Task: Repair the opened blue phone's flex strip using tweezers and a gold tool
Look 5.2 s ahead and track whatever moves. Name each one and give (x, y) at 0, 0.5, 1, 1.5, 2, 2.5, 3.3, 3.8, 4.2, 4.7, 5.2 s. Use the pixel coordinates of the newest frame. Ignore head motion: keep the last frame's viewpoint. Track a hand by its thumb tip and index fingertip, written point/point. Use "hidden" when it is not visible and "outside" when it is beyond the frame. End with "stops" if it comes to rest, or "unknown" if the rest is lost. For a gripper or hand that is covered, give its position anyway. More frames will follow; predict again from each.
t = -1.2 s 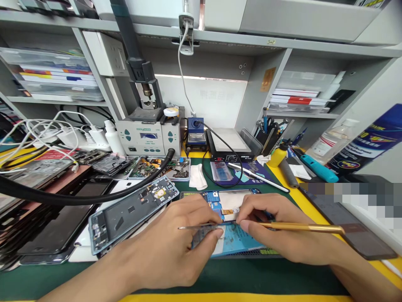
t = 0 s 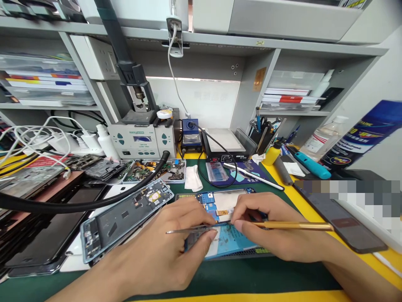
gold-handled precision tool: (280, 225) (279, 225) (279, 225) (280, 225) (279, 225) (280, 225) (277, 225) (274, 228) (275, 227) (276, 212) (270, 221)
right hand: (237, 225)/(240, 233) (238, 225)/(241, 232) (236, 224)/(239, 232) (236, 224)/(239, 232) (238, 226)/(240, 234) (237, 225)/(239, 234) (235, 224)/(237, 233) (232, 224)/(235, 232) (234, 225)/(240, 234) (231, 212)/(239, 228) (230, 223)/(230, 230)

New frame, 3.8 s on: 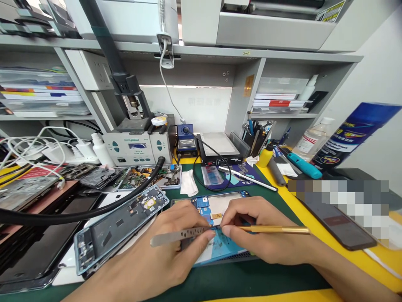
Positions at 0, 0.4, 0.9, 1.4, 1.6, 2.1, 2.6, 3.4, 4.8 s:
silver perforated tweezers: (182, 235) (183, 234) (187, 232) (189, 233) (189, 233) (189, 236) (190, 237) (189, 239) (188, 242)
gold-handled precision tool: (264, 229) (265, 228) (265, 213) (260, 222) (259, 223) (259, 223) (261, 224) (264, 224) (267, 224)
right hand: (225, 228)/(227, 235) (227, 229)/(232, 237) (223, 215)/(231, 231) (222, 226)/(223, 233) (222, 227)/(224, 235) (222, 227)/(223, 235) (224, 227)/(225, 235) (226, 226)/(229, 235) (230, 228)/(232, 235)

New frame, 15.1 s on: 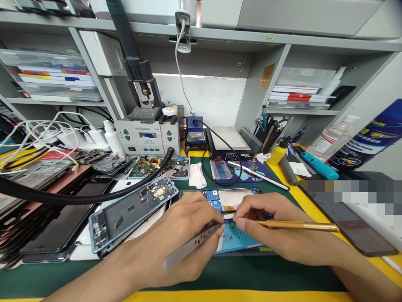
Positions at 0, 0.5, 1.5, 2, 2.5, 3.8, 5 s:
silver perforated tweezers: (197, 241) (197, 241) (197, 242) (197, 242) (196, 242) (192, 241) (205, 230)
gold-handled precision tool: (283, 224) (283, 224) (283, 225) (283, 225) (284, 226) (288, 227) (270, 229)
left hand: (218, 232)/(226, 234) (219, 231)/(226, 233) (218, 234)/(224, 236) (218, 233)/(226, 234) (218, 231)/(225, 233) (215, 230)/(221, 236) (220, 222)/(232, 228)
right hand: (239, 221)/(242, 232) (239, 221)/(241, 232) (237, 222)/(242, 233) (240, 223)/(243, 234) (239, 224)/(243, 235) (244, 223)/(249, 233) (248, 228)/(249, 238)

